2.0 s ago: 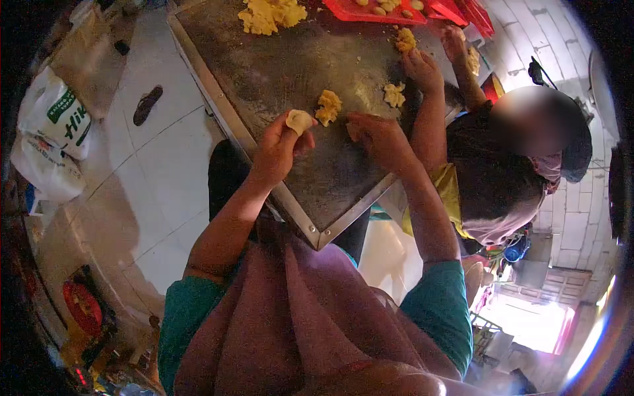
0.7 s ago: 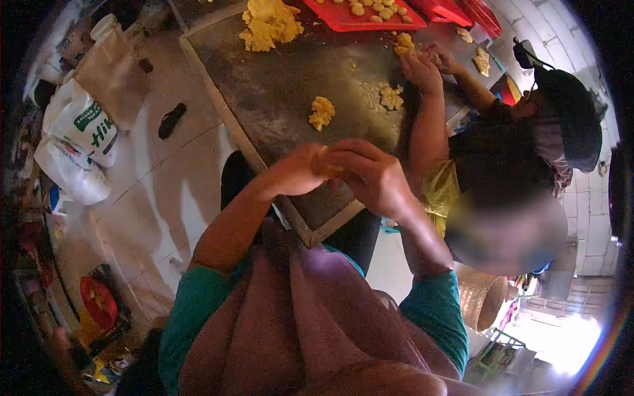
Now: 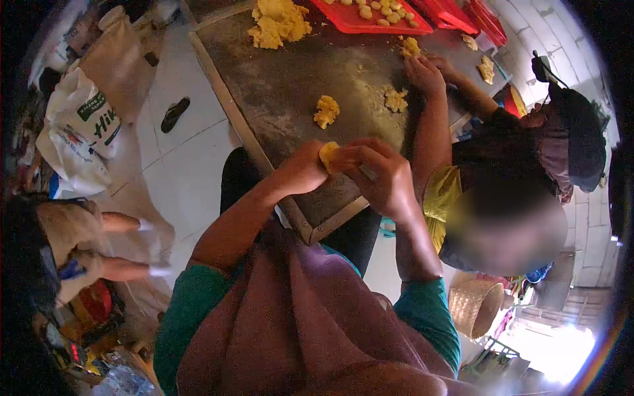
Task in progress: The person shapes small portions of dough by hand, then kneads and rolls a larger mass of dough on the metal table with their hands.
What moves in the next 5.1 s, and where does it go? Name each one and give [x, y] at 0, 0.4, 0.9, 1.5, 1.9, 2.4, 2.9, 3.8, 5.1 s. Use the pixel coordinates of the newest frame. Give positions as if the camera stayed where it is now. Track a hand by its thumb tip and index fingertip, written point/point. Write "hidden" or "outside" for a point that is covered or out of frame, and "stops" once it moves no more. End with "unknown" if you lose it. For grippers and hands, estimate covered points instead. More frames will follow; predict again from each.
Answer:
pale dough wrapper / dough ball: [329, 156] [327, 157] [329, 162] [330, 165] [330, 163] [333, 158] hidden hidden [314, 147]
left hand: [339, 171]/[335, 165] [339, 168]/[333, 161] [345, 177]/[340, 160] [347, 181]/[345, 160] [348, 182]/[343, 164] [348, 173]/[345, 156] [341, 157]/[337, 144] [324, 158]/[325, 144] [339, 158]/[329, 146]
right hand: [347, 165]/[344, 153] [345, 165]/[343, 153] [345, 174]/[341, 163] [344, 174]/[341, 163] [340, 171]/[337, 161] [344, 164]/[340, 155] [339, 154]/[335, 147] [314, 161]/[308, 140] [327, 161]/[322, 140]

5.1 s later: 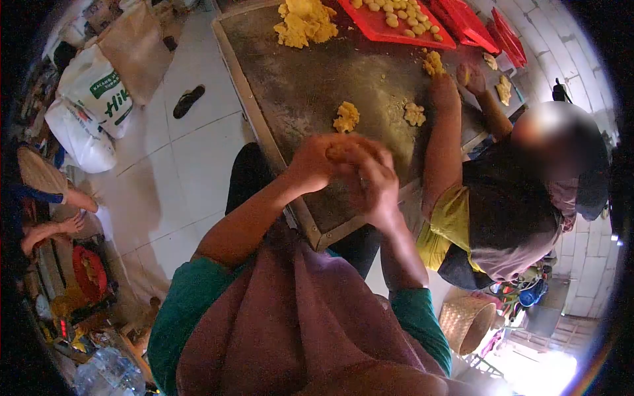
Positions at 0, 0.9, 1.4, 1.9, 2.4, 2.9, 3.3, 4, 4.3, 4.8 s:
pale dough wrapper / dough ball: [335, 152] [337, 157] [345, 151] [341, 149] [347, 157] [349, 176] [349, 176] [350, 182] [393, 70] hidden
left hand: [358, 166]/[349, 153] [341, 136]/[354, 137] [340, 146]/[352, 137] [343, 152]/[353, 144] [344, 160]/[346, 144] [316, 128]/[311, 117] [316, 129]/[311, 119] [318, 133]/[313, 125] stops
right hand: [347, 168]/[345, 148] [344, 166]/[356, 142] [347, 165]/[353, 147] [350, 166]/[351, 150] [346, 171]/[351, 145] [365, 145]/[365, 121] [347, 141]/[350, 120] [355, 192]/[344, 172] [410, 78]/[397, 75] [410, 114]/[411, 112]

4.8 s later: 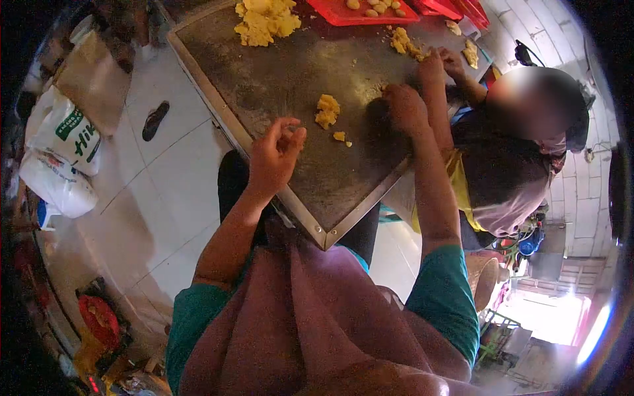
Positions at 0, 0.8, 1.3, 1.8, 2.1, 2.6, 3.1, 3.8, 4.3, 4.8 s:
pale dough wrapper / dough ball: hidden hidden hidden [370, 153] hidden hidden hidden [371, 161] [373, 157] [352, 170]
left hand: [303, 131]/[298, 124] [303, 135]/[299, 129] [300, 134]/[296, 128] [300, 136]/[298, 128] [300, 135]/[297, 128] [301, 135]/[297, 128] [301, 135]/[298, 128] [302, 134]/[299, 131] [312, 133]/[307, 132] [350, 167]/[358, 167]
right hand: [387, 93]/[387, 91] [395, 84]/[396, 84] [382, 138]/[380, 130] [380, 148]/[382, 136] [365, 104]/[356, 107] [360, 102]/[352, 105] [365, 115]/[358, 116] [361, 101]/[355, 102] [383, 151]/[389, 149] [363, 161]/[363, 160]

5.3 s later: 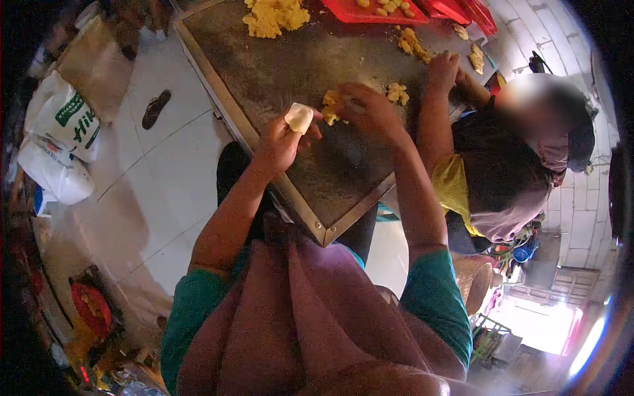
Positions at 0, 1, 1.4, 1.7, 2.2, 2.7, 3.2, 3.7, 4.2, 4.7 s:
small portion of yellow filling: hidden [326, 110] [336, 115] [344, 119] [347, 121] [339, 124] [354, 130] [367, 136] [376, 150] [364, 144]
right hand: [345, 112]/[338, 96] [325, 113]/[316, 98] [338, 115]/[327, 102] [350, 126]/[340, 113] [354, 124]/[344, 112] [347, 135]/[335, 122] [382, 162]/[366, 148] [378, 141]/[368, 126] [385, 155]/[374, 141] [372, 151]/[365, 141]

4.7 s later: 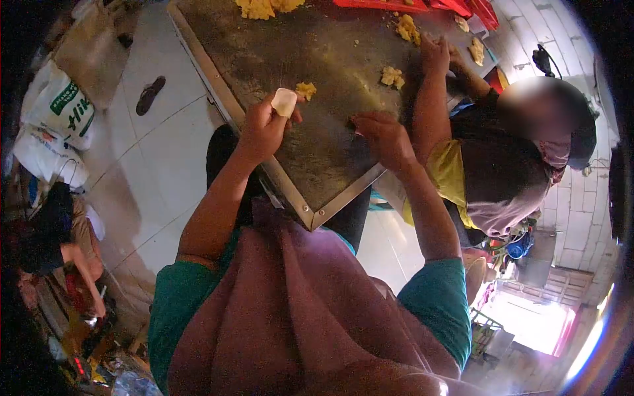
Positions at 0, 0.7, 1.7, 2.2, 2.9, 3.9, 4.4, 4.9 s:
pale dough wrapper / dough ball: [283, 102] [328, 145] [324, 142] [330, 139] [327, 141] [332, 127] [331, 128] [322, 117]
small portion of yellow filling: [356, 126] [337, 147] [335, 144] [340, 141] hidden hidden hidden hidden
left hand: [292, 103]/[303, 101] [328, 152]/[341, 146] [338, 158]/[337, 147] [347, 159]/[342, 143] [342, 162]/[341, 140] [343, 144]/[340, 124] [344, 134]/[338, 119] [342, 130]/[330, 115]
right hand: [363, 133]/[357, 122] [352, 160]/[344, 147] [341, 156]/[339, 140] [347, 148]/[343, 129] [345, 144]/[343, 133] [345, 134]/[342, 123] [339, 127]/[337, 118] [347, 111]/[349, 98]

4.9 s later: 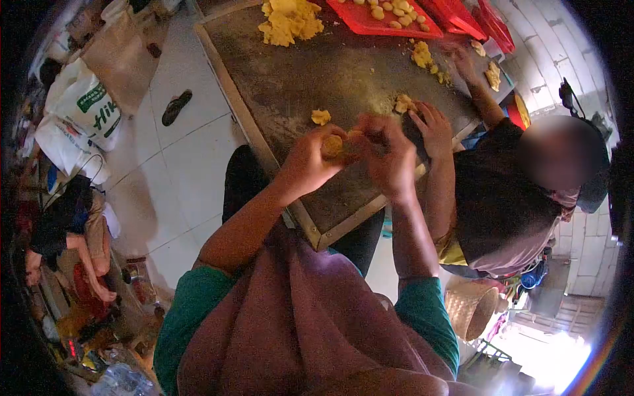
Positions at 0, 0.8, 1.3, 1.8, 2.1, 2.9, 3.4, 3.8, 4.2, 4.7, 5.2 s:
pale dough wrapper / dough ball: [333, 147] [332, 148] [338, 151] [347, 146] [342, 153] [360, 159] [366, 169] [366, 169] [365, 169] hidden hidden
left hand: [351, 159]/[341, 145] [349, 153]/[344, 138] [328, 123]/[351, 132] [337, 138]/[350, 125] [338, 144]/[350, 137] [349, 141]/[353, 143] [318, 131]/[321, 128] [322, 131]/[321, 127] [322, 136]/[320, 131] [323, 141]/[322, 136] [324, 142]/[324, 139]
right hand: [356, 142]/[358, 129] [353, 153]/[356, 130] [343, 161]/[356, 133] [350, 160]/[357, 141] [343, 165]/[345, 146] [364, 172]/[366, 145] [377, 126]/[385, 100] [364, 128]/[373, 105] [359, 186]/[360, 156] [434, 67]/[435, 58] [386, 148]/[391, 142]

